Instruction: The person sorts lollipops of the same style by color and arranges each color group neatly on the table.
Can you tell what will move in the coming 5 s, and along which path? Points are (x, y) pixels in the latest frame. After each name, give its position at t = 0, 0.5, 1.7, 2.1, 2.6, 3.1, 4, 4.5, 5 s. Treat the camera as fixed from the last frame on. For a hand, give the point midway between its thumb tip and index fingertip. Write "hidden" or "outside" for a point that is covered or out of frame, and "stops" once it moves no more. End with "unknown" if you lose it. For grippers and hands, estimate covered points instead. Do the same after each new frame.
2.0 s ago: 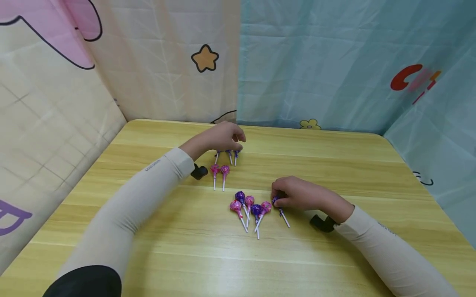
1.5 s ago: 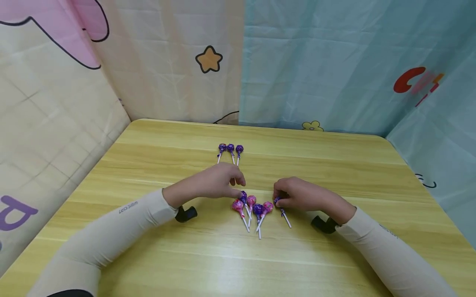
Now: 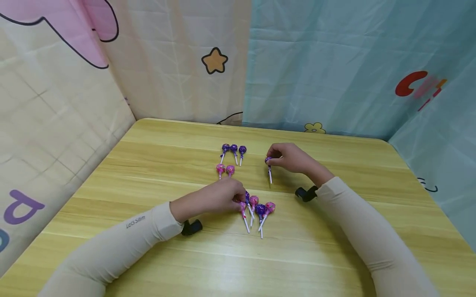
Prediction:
purple lollipop: (269, 167) (254, 157) (250, 155) stops
pink lollipop: (244, 214) (243, 213) (244, 214) (244, 214) (244, 215) (243, 215) (244, 214) (243, 210) (241, 184)
left hand: (240, 209) (239, 210) (240, 210) (240, 211) (240, 210) (239, 210) (239, 210) (239, 203) (238, 179)
right hand: (265, 162) (251, 150) (247, 148) (252, 150) (255, 164) (265, 185) (268, 209) stops

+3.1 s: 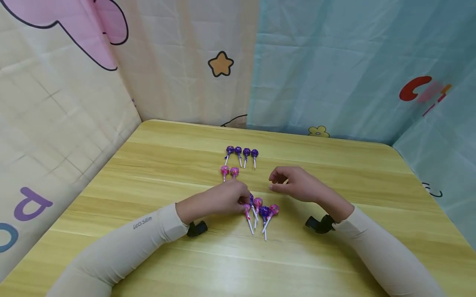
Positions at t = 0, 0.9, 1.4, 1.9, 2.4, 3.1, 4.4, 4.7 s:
pink lollipop: (248, 215) (248, 214) (248, 211) (245, 185) (247, 175) (244, 177) hidden (244, 172)
left hand: (244, 211) (244, 211) (243, 204) (243, 180) (246, 171) (244, 172) (251, 186) (253, 202)
right hand: (269, 186) (273, 210) stops

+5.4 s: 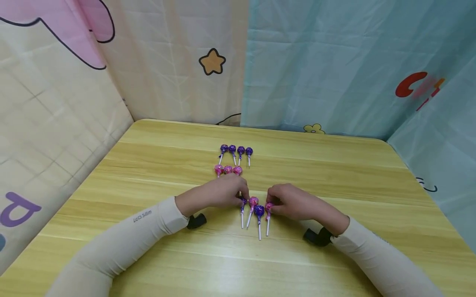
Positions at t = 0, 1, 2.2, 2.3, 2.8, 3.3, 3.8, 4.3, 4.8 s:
pink lollipop: (269, 214) (248, 174) stops
purple lollipop: (242, 208) (241, 209) (241, 209) (241, 209) (241, 210) (241, 209) (241, 209) (241, 206) (250, 168)
left hand: (243, 204) (244, 205) (243, 205) (243, 205) (242, 205) (242, 205) (243, 205) (241, 200) (250, 163)
right hand: (268, 209) (246, 170) (245, 171) (245, 171) (252, 188) (254, 212) (256, 215) stops

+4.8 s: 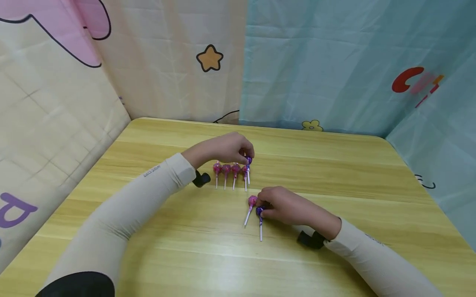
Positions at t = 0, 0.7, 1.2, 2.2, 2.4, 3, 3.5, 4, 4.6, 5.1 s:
purple lollipop: (248, 167) (260, 150) (259, 153) stops
purple lollipop: (260, 219) (262, 218) (262, 218) (262, 218) (262, 218) (261, 218) (262, 218) (263, 215) (267, 162) (263, 154)
left hand: (248, 162) (259, 146) (258, 150) (261, 147) (253, 160) (252, 199) (254, 204) stops

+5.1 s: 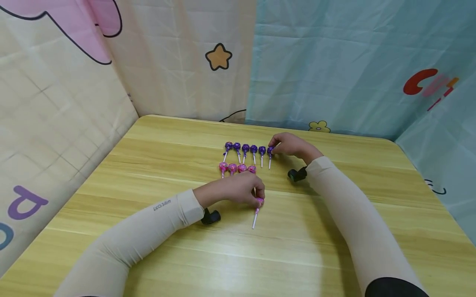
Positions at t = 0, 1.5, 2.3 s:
pink lollipop: (258, 209) (264, 199) (263, 175)
left hand: (259, 206) (265, 194) (266, 171)
right hand: (270, 150) (277, 146) (313, 156)

